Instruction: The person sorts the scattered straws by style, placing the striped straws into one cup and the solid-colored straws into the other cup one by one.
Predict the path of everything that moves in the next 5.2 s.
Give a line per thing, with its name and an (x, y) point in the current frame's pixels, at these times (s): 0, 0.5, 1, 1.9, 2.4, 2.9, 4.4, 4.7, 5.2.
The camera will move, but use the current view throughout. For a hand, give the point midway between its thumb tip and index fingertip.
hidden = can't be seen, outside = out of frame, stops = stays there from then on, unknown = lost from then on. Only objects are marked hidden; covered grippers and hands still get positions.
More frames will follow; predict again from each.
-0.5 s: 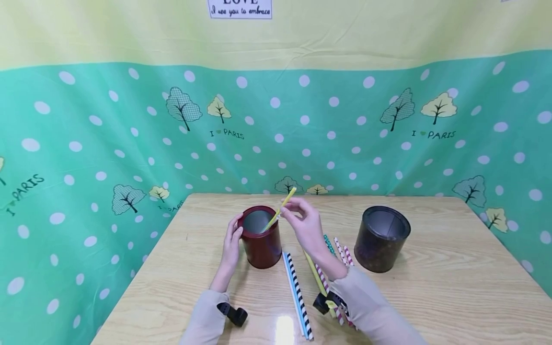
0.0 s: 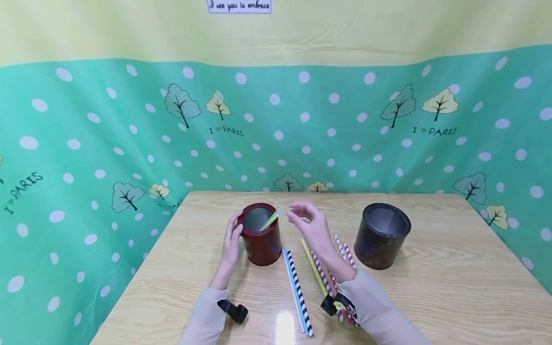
black-and-white striped straw: (299, 291) (299, 291) (299, 291) (299, 290) (304, 289) (316, 294) stops
right hand: (285, 211) (283, 235) (281, 256) (285, 275) (288, 278) (287, 284) (290, 287) (292, 286) (294, 279)

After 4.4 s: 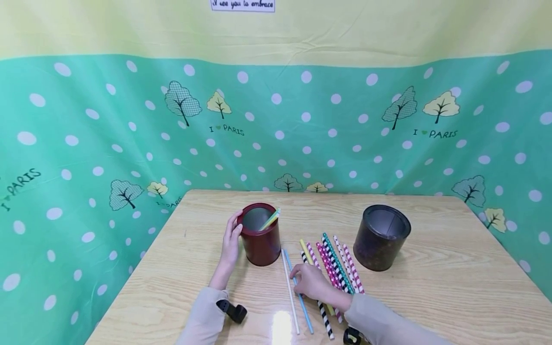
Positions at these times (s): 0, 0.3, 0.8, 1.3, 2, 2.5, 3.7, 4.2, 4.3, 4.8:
solid blue straw: (298, 290) (299, 290) (300, 286) (299, 274) (295, 254) (294, 235) (288, 202) (282, 204) (282, 204) (270, 220)
right hand: (289, 287) (291, 287) (293, 280) (295, 270) (294, 250) (292, 235) (285, 205) (279, 205) (278, 205) (283, 212)

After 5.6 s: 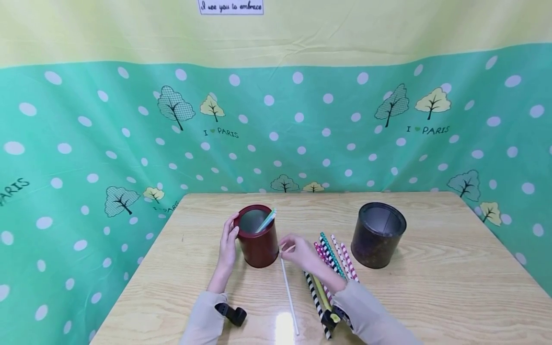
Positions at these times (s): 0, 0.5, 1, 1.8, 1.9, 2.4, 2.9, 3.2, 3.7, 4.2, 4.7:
solid white straw: (288, 290) (288, 290) (288, 290) (289, 289) (290, 289) (290, 290) (291, 289) (291, 288) (292, 270) (291, 253) (289, 238)
right hand: (277, 252) (278, 270) (279, 277) (279, 281) (280, 280) (282, 281) (283, 279) (284, 275) (290, 256) (289, 240) (288, 232)

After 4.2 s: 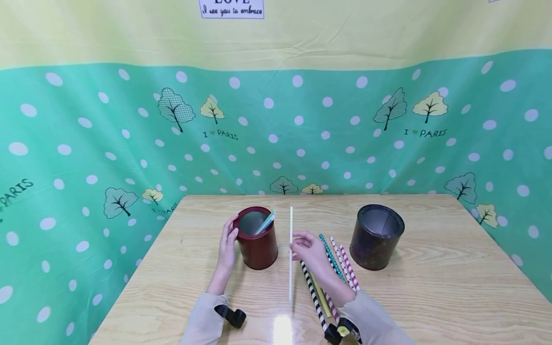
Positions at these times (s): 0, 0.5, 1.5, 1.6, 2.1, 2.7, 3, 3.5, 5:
solid white straw: (291, 254) (289, 239) (285, 211) (283, 212) (277, 213) (266, 222) stops
left hand: (232, 223) (232, 224) (232, 224) (232, 224) (232, 224) (232, 224) (231, 223) (232, 225) (297, 259)
right hand: (288, 241) (287, 234) (284, 212) (282, 212) (275, 212) (278, 212) (287, 215) (304, 221) (374, 229)

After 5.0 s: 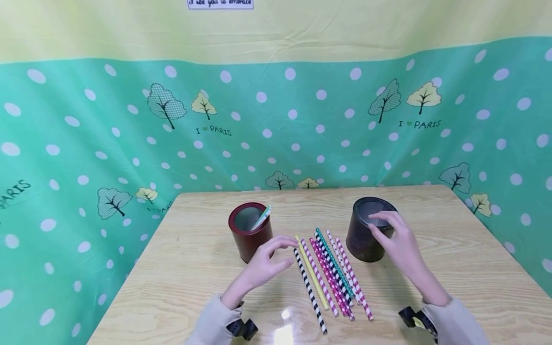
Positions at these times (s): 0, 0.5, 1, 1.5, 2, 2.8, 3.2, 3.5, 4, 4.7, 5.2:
black-and-white striped straw: (310, 289) (310, 289) (310, 289) (309, 289) (308, 291) (307, 290) (309, 282) (310, 271) (317, 251) (317, 213) (321, 193)
left hand: (293, 255) (303, 271) (306, 281) (308, 288) (309, 291) (306, 295) (308, 286) (310, 274) (313, 252) (317, 217) (324, 196)
right hand: (370, 223) (382, 228) (381, 229) (384, 233) stops

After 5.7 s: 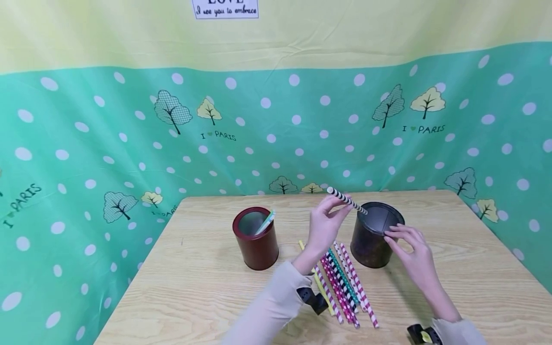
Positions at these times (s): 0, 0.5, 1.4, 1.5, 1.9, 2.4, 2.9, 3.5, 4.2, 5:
black-and-white striped straw: (348, 200) (360, 205) (385, 223) stops
left hand: (350, 203) (359, 206) (348, 221) (346, 223) (333, 235) (324, 254) (318, 268) (314, 277) (314, 282) (314, 283)

